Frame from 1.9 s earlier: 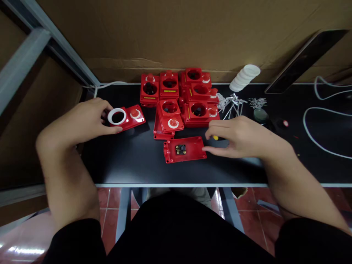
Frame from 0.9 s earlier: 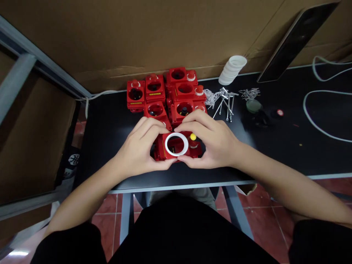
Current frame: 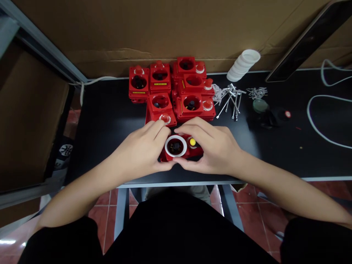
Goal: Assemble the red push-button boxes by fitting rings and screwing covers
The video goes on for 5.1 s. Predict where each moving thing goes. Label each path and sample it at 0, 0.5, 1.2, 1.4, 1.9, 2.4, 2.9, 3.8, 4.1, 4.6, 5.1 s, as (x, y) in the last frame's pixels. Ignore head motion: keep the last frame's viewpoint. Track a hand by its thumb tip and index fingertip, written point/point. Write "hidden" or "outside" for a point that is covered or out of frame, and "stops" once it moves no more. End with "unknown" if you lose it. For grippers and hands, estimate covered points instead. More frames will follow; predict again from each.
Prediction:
red push-button box cover: (180, 148) (181, 147) (182, 148) (182, 146) (182, 146) (183, 145) (184, 147) (184, 145) (183, 144) (182, 146) (179, 138)
black and yellow screwdriver: (195, 143) (195, 146) (196, 142) (215, 125) (214, 132) (223, 137) (241, 146) stops
left hand: (170, 155)/(168, 143) (171, 153)/(168, 143) (174, 156)/(170, 141) (172, 158)/(169, 142) (174, 156)/(170, 140) (177, 156)/(171, 139) (182, 159)/(171, 141) (183, 154)/(169, 145) (180, 151)/(171, 144) (186, 158)/(173, 144) (183, 150)/(170, 139)
right hand: (174, 155)/(175, 134) (174, 153)/(175, 136) (176, 157)/(175, 126) (199, 135)/(199, 124) (210, 137)/(208, 132) (193, 144)/(215, 139) (164, 164)/(179, 136) (166, 161)/(180, 135) (167, 158)/(181, 135) (171, 160)/(177, 133) (173, 151)/(183, 134)

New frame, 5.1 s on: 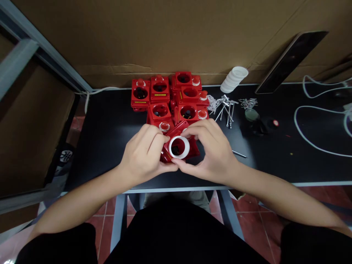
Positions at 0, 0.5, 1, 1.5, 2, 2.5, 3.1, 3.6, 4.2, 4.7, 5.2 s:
red push-button box cover: (178, 144) (178, 144) (180, 150) (183, 154) (180, 150) (180, 149) (179, 148) (182, 151) stops
white plastic ring: (179, 147) (179, 147) (182, 152) (182, 154) (176, 148) (175, 148) (176, 147) (179, 149) (178, 150) (177, 150) (174, 151)
left hand: (181, 156)/(169, 145) (181, 158)/(171, 145) (185, 163)/(176, 148) (182, 171)/(172, 147) (175, 156)/(167, 143) (170, 156)/(165, 144) (169, 156)/(166, 144) (177, 160)/(170, 143) (175, 160)/(169, 146) (169, 163)/(169, 146) (166, 164)/(166, 147)
right hand: (172, 156)/(182, 140) (173, 156)/(180, 140) (177, 164)/(178, 147) (182, 164)/(178, 151) (173, 160)/(176, 138) (173, 157)/(176, 138) (169, 158)/(172, 134) (178, 161)/(169, 138) (173, 163)/(168, 137) (173, 161)/(169, 136) (178, 162)/(169, 136)

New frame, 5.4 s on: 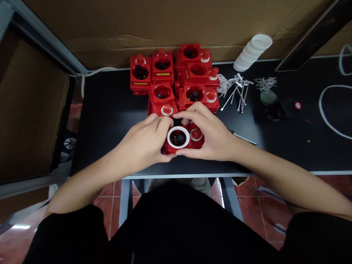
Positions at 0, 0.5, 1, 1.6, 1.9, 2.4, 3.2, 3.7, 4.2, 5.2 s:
right hand: (174, 158)/(170, 120) (180, 150)/(172, 125) (174, 154)/(173, 122) (187, 146)/(172, 126) (173, 157)/(171, 120) (175, 153)/(173, 120) (176, 160)/(172, 118) (177, 152)/(173, 120) (172, 157)/(172, 118) (174, 152)/(174, 118)

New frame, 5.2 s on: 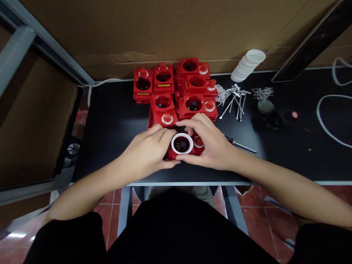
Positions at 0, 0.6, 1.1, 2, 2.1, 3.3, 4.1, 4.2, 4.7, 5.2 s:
right hand: (175, 160)/(174, 127) (185, 155)/(174, 131) (183, 155)/(172, 129) (183, 154)/(173, 129) (185, 155)/(174, 130) (188, 153)/(175, 127) (192, 143)/(181, 120) (188, 148)/(179, 123) (186, 154)/(175, 128) (191, 147)/(178, 127)

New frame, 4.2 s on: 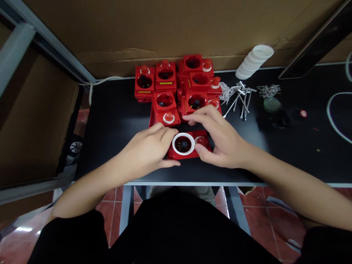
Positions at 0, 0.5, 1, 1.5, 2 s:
white plastic ring: (183, 144) (183, 143) (183, 143) (182, 143) (250, 64)
left hand: (175, 163)/(175, 140) (175, 161)/(176, 141) (175, 161)/(175, 141) (174, 159)/(175, 140) (171, 156)/(175, 136)
right hand: (191, 148)/(181, 122) (188, 154)/(177, 127) (193, 147)/(180, 127) (178, 156)/(174, 131) (239, 76)/(247, 48)

